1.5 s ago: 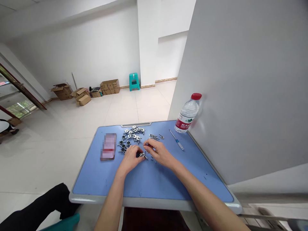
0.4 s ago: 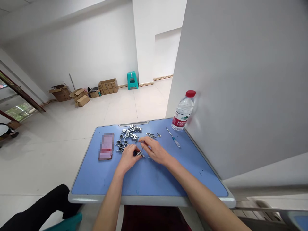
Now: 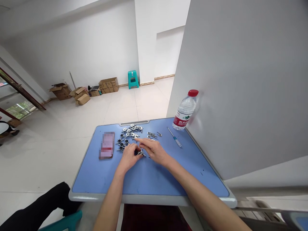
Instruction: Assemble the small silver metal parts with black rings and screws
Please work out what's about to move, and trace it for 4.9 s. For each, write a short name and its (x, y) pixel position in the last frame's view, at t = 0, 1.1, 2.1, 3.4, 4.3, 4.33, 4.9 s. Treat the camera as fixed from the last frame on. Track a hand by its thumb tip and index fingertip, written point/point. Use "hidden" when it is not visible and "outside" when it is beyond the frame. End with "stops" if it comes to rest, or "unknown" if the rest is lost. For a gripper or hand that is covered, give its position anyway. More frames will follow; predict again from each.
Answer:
right hand: (142, 145)/(134, 141) (143, 144)/(136, 141) (141, 145)/(137, 134) (144, 143)/(137, 140) (142, 146)/(134, 143) stops

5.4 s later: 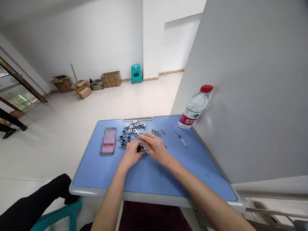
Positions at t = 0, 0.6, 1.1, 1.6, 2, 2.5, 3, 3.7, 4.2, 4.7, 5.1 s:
right hand: (143, 141)/(135, 139) (144, 141)/(136, 135) (143, 141)/(135, 136) (142, 142)/(135, 138) (143, 142)/(134, 138) (143, 142)/(135, 136) (153, 136)/(148, 133) (151, 149)/(147, 150) (149, 147)/(145, 148) (148, 138)/(145, 140) (146, 140)/(148, 142)

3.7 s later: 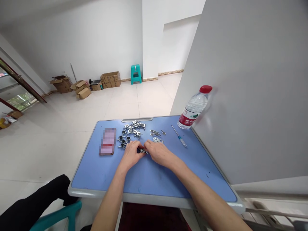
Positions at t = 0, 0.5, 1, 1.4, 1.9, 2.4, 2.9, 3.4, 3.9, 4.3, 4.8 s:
right hand: (150, 149)/(146, 151) (148, 147)/(145, 148) (148, 138)/(144, 141) (145, 140)/(147, 142) (148, 139)/(147, 141) (148, 139)/(146, 141) (147, 140)/(145, 143) (146, 141)/(140, 134) stops

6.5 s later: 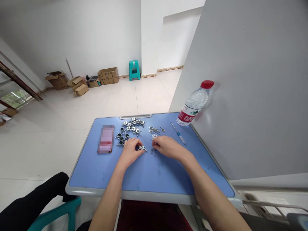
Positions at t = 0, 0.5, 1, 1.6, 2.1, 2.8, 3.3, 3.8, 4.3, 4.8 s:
left hand: (142, 150)/(143, 148) (141, 150)/(143, 148) (141, 149)/(142, 146) (140, 150)/(144, 142) (141, 149)/(142, 148) (142, 149)/(143, 147) (139, 149)/(141, 146) (141, 144)/(142, 144) (139, 144)/(140, 142) (142, 149)/(144, 147)
right hand: (156, 146)/(155, 149) (152, 142)/(150, 145) (142, 144)/(141, 147) (143, 146)/(142, 148) (148, 140)/(147, 144) (157, 146)/(154, 148) (154, 144)/(152, 146) (143, 140)/(145, 145) (160, 133)/(162, 138) (156, 134)/(155, 135)

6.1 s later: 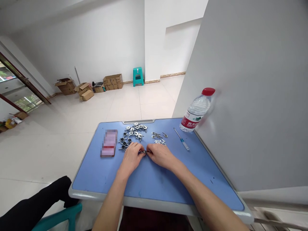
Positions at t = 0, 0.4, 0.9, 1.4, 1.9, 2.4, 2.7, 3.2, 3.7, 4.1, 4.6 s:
small silver cover plate: hidden hidden (143, 148) (144, 146) (144, 146) (145, 142) (145, 143) (160, 129) (161, 128) (161, 128) (151, 137)
left hand: (142, 153)/(144, 153) (142, 152)/(145, 153) (143, 149)/(145, 149) (144, 147)/(146, 146) (143, 147)/(146, 145) (142, 145)/(144, 144) (143, 146)/(145, 146) (143, 148)/(146, 146) (158, 149)/(163, 149) (162, 150)/(166, 149) (148, 138)/(148, 133)
right hand: (150, 152)/(148, 154) (149, 151)/(148, 153) (150, 151)/(148, 152) (144, 146)/(147, 151) (145, 146)/(146, 151) (145, 141)/(147, 146) (145, 140)/(147, 145) (160, 127)/(161, 131) (162, 126)/(162, 130) (162, 126)/(162, 130) (152, 137)/(153, 141)

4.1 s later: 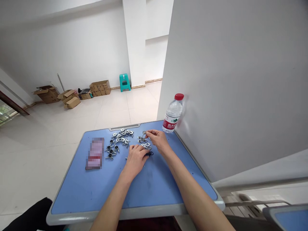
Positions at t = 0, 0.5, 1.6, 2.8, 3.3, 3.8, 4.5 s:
small silver cover plate: (144, 133) (136, 143) (130, 146) (137, 141) (138, 140) (139, 139) hidden
left hand: (147, 154)/(151, 152) (133, 144)/(133, 139) (128, 144)/(128, 142) (121, 153)/(124, 152) (122, 151)/(126, 149) (124, 149)/(129, 145) (123, 155)/(130, 145)
right hand: (144, 131)/(145, 135) (137, 142)/(138, 146) (134, 145)/(133, 148) (139, 140)/(139, 141) (141, 138)/(140, 139) (144, 141)/(141, 143) (143, 137)/(139, 136)

